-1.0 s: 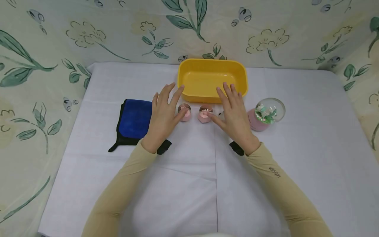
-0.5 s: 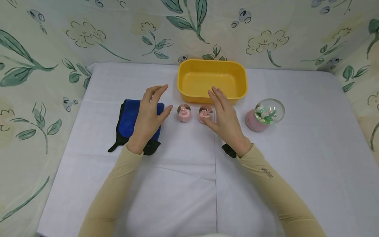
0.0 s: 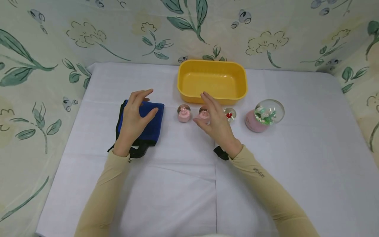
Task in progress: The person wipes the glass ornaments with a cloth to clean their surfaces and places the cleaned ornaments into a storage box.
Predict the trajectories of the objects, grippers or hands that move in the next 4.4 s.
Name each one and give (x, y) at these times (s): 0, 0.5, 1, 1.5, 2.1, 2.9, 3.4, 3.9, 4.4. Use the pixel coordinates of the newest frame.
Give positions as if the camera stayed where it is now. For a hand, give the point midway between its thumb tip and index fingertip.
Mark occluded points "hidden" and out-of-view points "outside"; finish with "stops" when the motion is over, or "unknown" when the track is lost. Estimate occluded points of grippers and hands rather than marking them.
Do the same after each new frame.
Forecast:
blue and black cleaning cloth: (140, 123) (140, 123) (140, 123) (140, 123) (142, 123) (146, 125) (160, 122) (175, 115) (188, 113)
small snow globe with pink base: (184, 113) (184, 113) (184, 113) (184, 114) (183, 116) (182, 117) (189, 114) (203, 106) (209, 108)
left hand: (157, 100) (151, 107) (151, 113) (154, 119) (155, 123) (154, 123) (161, 113) (172, 104) (183, 101)
right hand: (201, 108) (192, 109) (186, 111) (186, 112) (186, 116) (184, 118) (190, 114) (206, 109) (216, 107)

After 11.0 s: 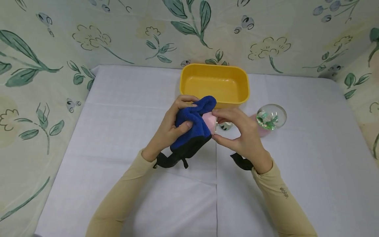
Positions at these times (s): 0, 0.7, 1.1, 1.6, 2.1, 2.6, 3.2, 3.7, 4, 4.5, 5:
blue and black cleaning cloth: (192, 126) (195, 128) (193, 128) (195, 128) (193, 128) (195, 126) (193, 119) (195, 118) (196, 120) (197, 123) (198, 125)
small snow globe with pink base: (206, 120) (208, 120) (207, 122) (209, 122) (208, 122) (211, 120) (218, 116) (226, 113) (229, 116) (221, 120) (216, 123)
left hand: (197, 114) (199, 117) (199, 116) (201, 118) (198, 116) (201, 120) (190, 111) (189, 111) (191, 112) (198, 115) (200, 116)
right hand: (217, 124) (220, 120) (218, 125) (219, 123) (217, 126) (221, 121) (230, 118) (232, 114) (229, 115) (226, 120) (221, 125)

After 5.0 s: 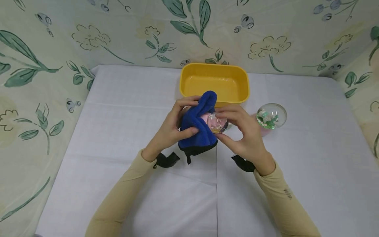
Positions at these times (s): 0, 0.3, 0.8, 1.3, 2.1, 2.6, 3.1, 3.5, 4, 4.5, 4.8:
left hand: (200, 115) (204, 120) (209, 125) (200, 118) (199, 115) (205, 122) (199, 116) (203, 119) (199, 114) (204, 120) (199, 116)

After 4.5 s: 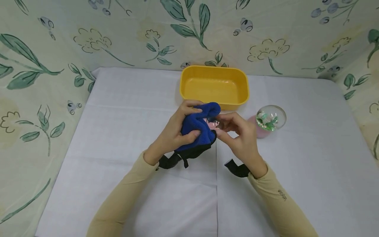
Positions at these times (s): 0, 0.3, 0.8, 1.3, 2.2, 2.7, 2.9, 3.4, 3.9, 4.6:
blue and black cleaning cloth: (197, 130) (195, 129) (198, 130) (196, 129) (197, 130) (197, 132) (199, 131) (201, 127) (194, 123) (184, 122)
small snow globe with pink base: (212, 124) (211, 123) (214, 125) (212, 122) (215, 123) (215, 126) (216, 127) (220, 120) (225, 117) (222, 95)
left hand: (203, 121) (199, 117) (204, 121) (199, 115) (201, 117) (203, 122) (206, 127) (208, 125) (198, 120) (190, 117)
right hand: (220, 124) (219, 122) (221, 126) (218, 122) (220, 123) (221, 127) (223, 126) (226, 117) (233, 112) (228, 88)

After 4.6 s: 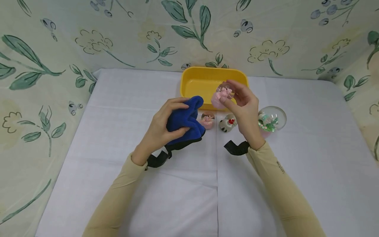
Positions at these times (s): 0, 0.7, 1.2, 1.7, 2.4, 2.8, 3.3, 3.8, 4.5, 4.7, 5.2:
small snow globe with pink base: (223, 96) (203, 73) (198, 72) (195, 73) (193, 75) (192, 79) stops
right hand: (228, 89) (208, 65) (201, 64) (199, 66) (196, 68) (195, 72) (195, 75) (197, 75) (204, 62) (207, 61) (217, 65)

